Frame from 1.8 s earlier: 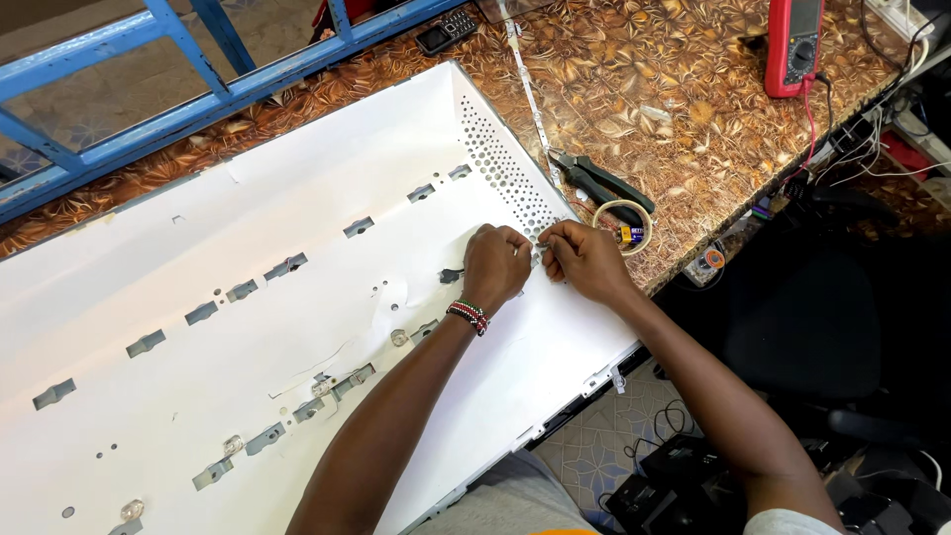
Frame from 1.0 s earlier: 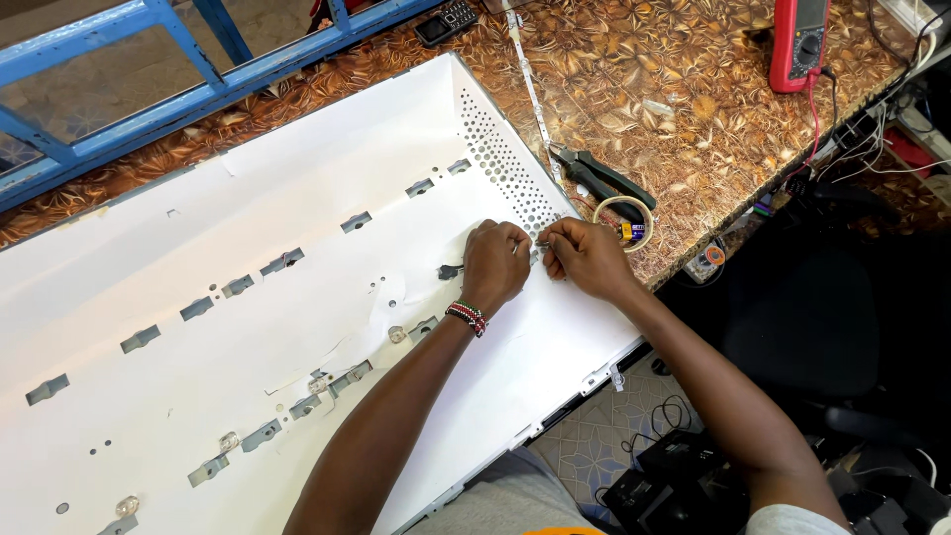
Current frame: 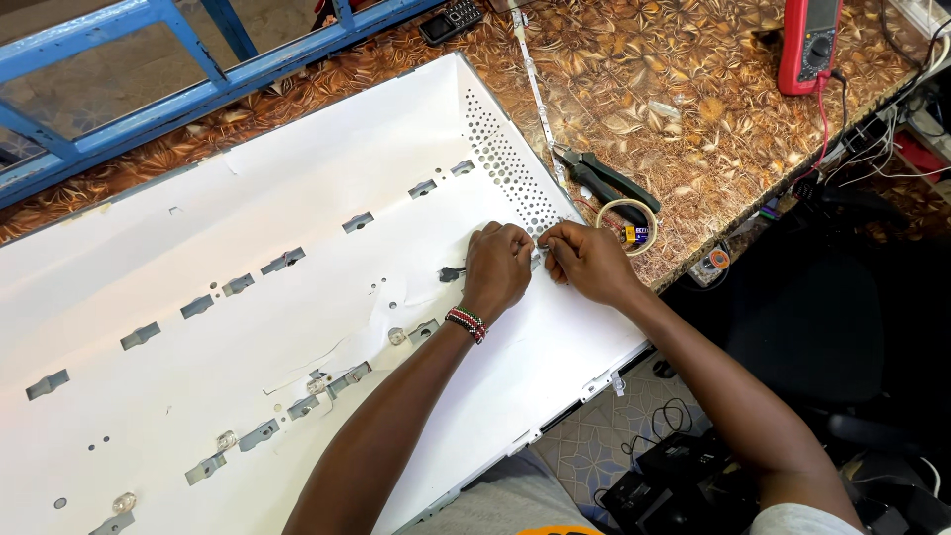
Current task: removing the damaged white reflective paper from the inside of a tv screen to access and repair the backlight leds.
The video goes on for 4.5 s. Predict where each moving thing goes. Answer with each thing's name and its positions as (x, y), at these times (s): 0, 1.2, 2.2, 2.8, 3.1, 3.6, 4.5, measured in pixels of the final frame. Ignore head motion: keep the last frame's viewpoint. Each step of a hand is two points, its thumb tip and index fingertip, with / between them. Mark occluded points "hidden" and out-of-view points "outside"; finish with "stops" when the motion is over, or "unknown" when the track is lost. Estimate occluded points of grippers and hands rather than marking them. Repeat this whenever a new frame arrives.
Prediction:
left hand: (527, 245)/(530, 245) (529, 257)/(533, 237) (512, 235)/(516, 231) (530, 239)/(531, 239) stops
right hand: (554, 242)/(543, 246) (558, 246)/(546, 244) (559, 241)/(549, 243) (569, 270)/(551, 253) (564, 246)/(551, 245) (561, 244)/(548, 244) (566, 254)/(553, 257)

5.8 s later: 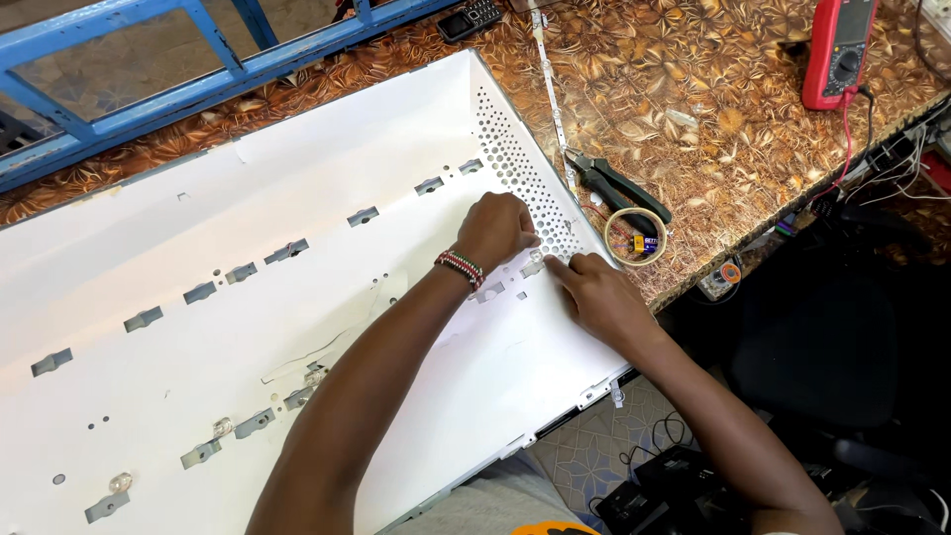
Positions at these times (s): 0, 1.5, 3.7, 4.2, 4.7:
left hand: (532, 238)/(530, 234) (510, 271)/(525, 274) unknown
right hand: (568, 287)/(550, 265) (580, 267)/(550, 260) (561, 295)/(561, 282) (519, 251)/(524, 244) (572, 336)/(565, 329)

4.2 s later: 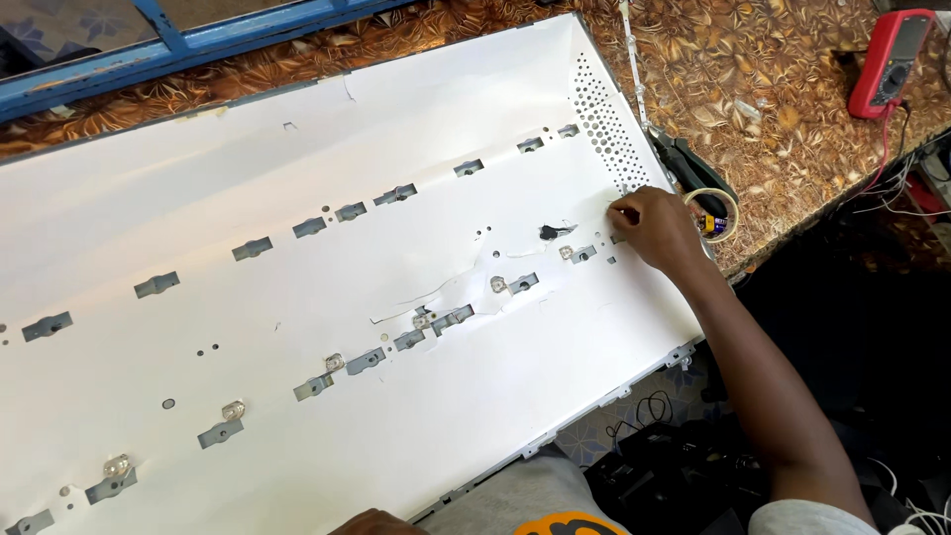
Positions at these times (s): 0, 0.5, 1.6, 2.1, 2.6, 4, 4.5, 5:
small metal blade: hidden (679, 266) (543, 299) (535, 311) (492, 302) (490, 263) (499, 253) (353, 301)
right hand: (609, 215)/(612, 209) (677, 294)/(665, 288) (552, 332)/(526, 313) (542, 361)/(514, 324) (474, 358)/(470, 306) (485, 300)/(468, 274) (490, 303)/(479, 265) (380, 333)/(357, 319)

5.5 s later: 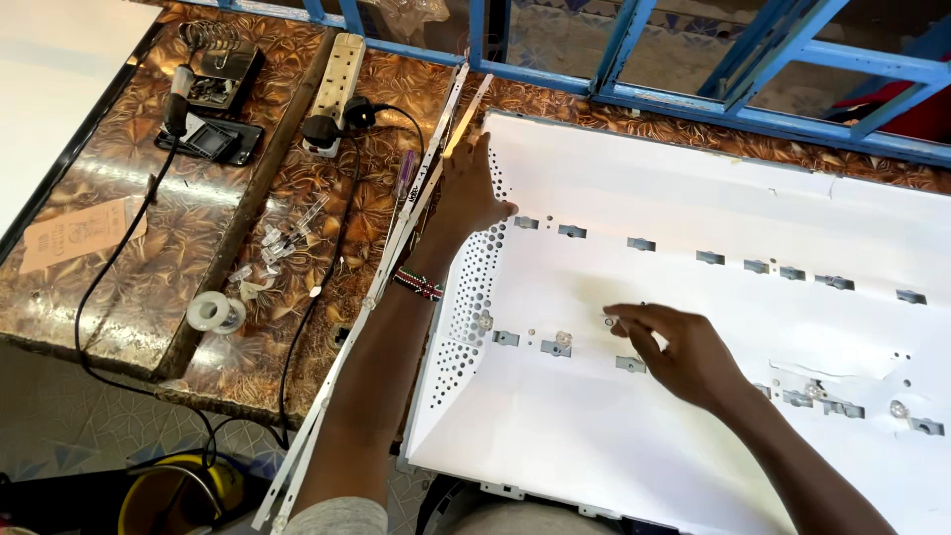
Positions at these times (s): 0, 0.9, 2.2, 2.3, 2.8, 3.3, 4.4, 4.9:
small metal blade: (642, 306) (515, 205) (510, 212) (510, 212) (505, 206) (501, 204) (507, 201) (509, 202)
left hand: (516, 206)/(489, 138) (502, 200)/(468, 171) stops
right hand: (629, 328)/(611, 309) (526, 204)/(517, 204) (523, 212)/(517, 212) (523, 209)/(516, 210) (511, 194)/(505, 196) (505, 204)/(499, 202) (515, 195)/(509, 195) (512, 192)/(510, 196)

